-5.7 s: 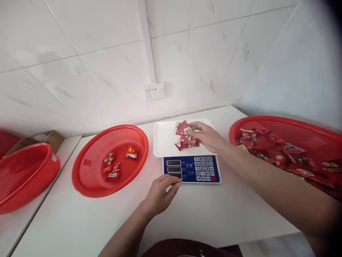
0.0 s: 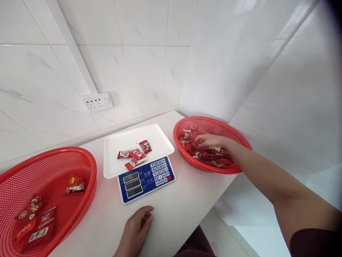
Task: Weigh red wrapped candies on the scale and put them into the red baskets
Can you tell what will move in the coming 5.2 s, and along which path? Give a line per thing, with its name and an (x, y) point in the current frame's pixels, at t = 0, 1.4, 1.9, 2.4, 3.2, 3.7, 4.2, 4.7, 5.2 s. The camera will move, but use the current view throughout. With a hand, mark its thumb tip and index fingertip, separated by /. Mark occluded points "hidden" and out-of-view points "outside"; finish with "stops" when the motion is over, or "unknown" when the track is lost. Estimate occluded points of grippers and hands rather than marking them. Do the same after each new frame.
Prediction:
red plastic basket: (44, 202) (44, 202) (44, 202) (44, 202) (20, 203) outside (8, 185) outside hidden
red candy packet with white edges: hidden hidden (164, 142) (137, 155) stops
left hand: (152, 214)/(153, 211) (151, 217)/(154, 212) (151, 223)/(156, 213) (152, 225)/(156, 214) (54, 224)/(48, 211) outside outside outside outside
right hand: (199, 147)/(195, 145) (188, 151)/(186, 146) (163, 138)/(166, 137) (143, 143)/(143, 145) (153, 225)/(154, 225) (152, 221)/(147, 218) stops

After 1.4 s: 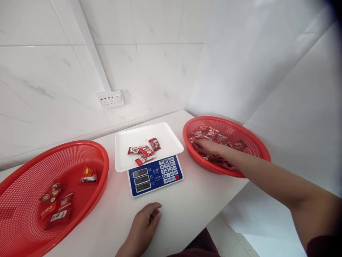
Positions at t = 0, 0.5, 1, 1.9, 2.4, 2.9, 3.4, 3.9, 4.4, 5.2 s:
red plastic basket: (52, 194) (52, 194) (52, 194) (45, 186) (13, 177) (35, 170) (4, 189) outside hidden hidden
red plastic basket: hidden outside outside outside outside outside outside outside outside (39, 191)
red candy packet with white label: (134, 151) (134, 151) (134, 151) (134, 151) (134, 151) (134, 151) (134, 151) (134, 151) (134, 151) (77, 159)
red candy packet with white edges: hidden (174, 141) (147, 151) stops
left hand: (159, 213)/(162, 208) (159, 218)/(164, 209) (160, 220)/(164, 210) (73, 207)/(68, 196) outside outside outside outside (5, 197)/outside (86, 162)/(84, 156)
right hand: (197, 151)/(196, 147) (173, 137)/(177, 135) (154, 140)/(153, 142) (162, 220)/(162, 220) (160, 216)/(155, 213) stops

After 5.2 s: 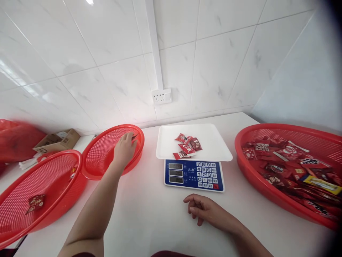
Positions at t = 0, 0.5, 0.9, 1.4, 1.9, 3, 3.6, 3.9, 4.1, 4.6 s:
red plastic basket: (113, 151) (118, 156) (119, 157) (114, 154) stops
red candy packet with white label: (134, 137) (121, 157) stops
small red candy packet: (180, 155) (180, 155) (180, 155) (180, 155) (175, 152) (102, 172) (102, 172) hidden hidden hidden
red candy packet with white edges: (187, 147) (187, 147) (186, 146) (169, 137) (107, 157) stops
pinkish red candy packet: (181, 138) (181, 138) (181, 138) (181, 138) (181, 138) (190, 141) hidden hidden hidden hidden
left hand: (138, 141)/(137, 137) (144, 166)/(142, 160) (145, 174)/(144, 165) (154, 185)/(159, 182) (150, 184)/(155, 184) (150, 182)/(155, 181) (145, 174)/(147, 171) (143, 172)/(145, 170) (150, 175)/(153, 173) (160, 180)/(163, 177)
right hand: (187, 209)/(183, 205) (189, 157)/(186, 153) (187, 149)/(187, 147) (176, 142)/(173, 131) (178, 152)/(173, 150) (185, 142)/(184, 135) (166, 141)/(163, 124) (268, 149)/(272, 136) unknown

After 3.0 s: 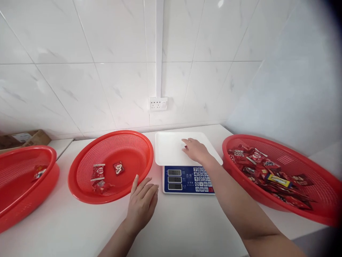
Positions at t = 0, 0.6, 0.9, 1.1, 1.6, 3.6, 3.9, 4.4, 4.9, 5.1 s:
red candy packet with gold print: hidden hidden hidden hidden hidden hidden hidden hidden (285, 158) (280, 142)
red candy packet with dark lettering: hidden hidden hidden hidden hidden hidden hidden hidden (272, 163) (260, 150)
left hand: (154, 190)/(159, 188) (146, 182)/(149, 178) (144, 180)/(147, 177) (151, 183)/(154, 180) (164, 187)/(166, 183) (168, 157)/(171, 151) (154, 146)/(153, 139) (161, 149)/(161, 143) (165, 150)/(164, 145) (166, 151)/(166, 148)
right hand: (183, 148)/(180, 141) (170, 146)/(167, 129) (248, 154)/(249, 143) unknown

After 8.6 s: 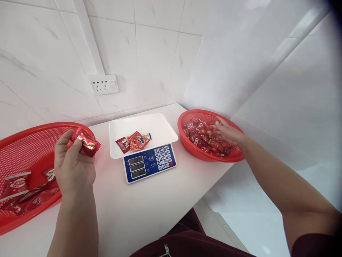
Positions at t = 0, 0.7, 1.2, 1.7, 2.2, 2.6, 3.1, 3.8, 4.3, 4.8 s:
red plastic basket: (35, 175) (35, 175) (35, 175) (35, 175) (35, 175) (35, 175) (35, 175) (35, 175) (35, 175) (3, 172)
red candy packet with gold print: (87, 141) (87, 143) (87, 144) (84, 143) (88, 140) (122, 146) (127, 148) (123, 151) stops
orange-red candy packet: hidden (213, 128) (142, 127) (134, 133) stops
left hand: (83, 139)/(71, 132) (84, 138)/(75, 131) (77, 143)/(70, 134) (74, 142)/(65, 135) (84, 140)/(82, 139) (119, 146)/(120, 142) (133, 151)/(127, 140) outside (123, 154)/(120, 139) (18, 200)/(0, 188)
right hand: (212, 125)/(211, 121) (211, 133)/(211, 126) (144, 130)/(138, 128) (155, 139)/(151, 135) (148, 203)/(146, 205) (148, 202)/(144, 204) (148, 202)/(143, 204) (147, 200)/(143, 203) (147, 200)/(143, 204) (148, 201)/(144, 205)

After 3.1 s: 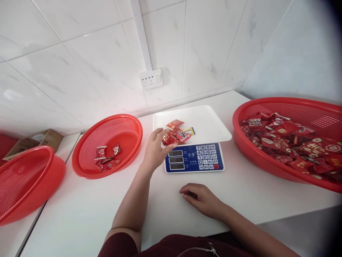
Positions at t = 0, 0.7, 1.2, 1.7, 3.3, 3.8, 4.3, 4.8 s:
red plastic basket: (28, 184) (28, 184) (28, 184) (28, 184) (94, 213) (107, 179) (115, 165) (111, 154)
red plastic basket: (107, 146) (107, 146) (107, 146) (96, 143) (49, 160) (46, 155) stops
left hand: (174, 143)/(168, 132) (97, 192)/(81, 164) (166, 145)/(163, 130) (103, 161)/(96, 152) (80, 171)/(67, 170) (81, 165)/(68, 165) (123, 145)/(121, 139) (156, 159)/(161, 134)

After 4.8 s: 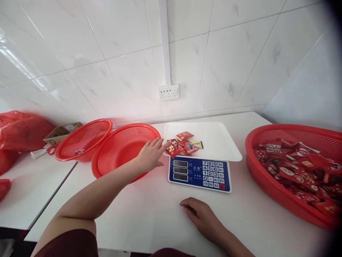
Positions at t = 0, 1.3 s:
left hand: (162, 164)/(170, 142) (175, 159)/(175, 149)
right hand: (184, 207)/(179, 207) (227, 176)/(221, 166)

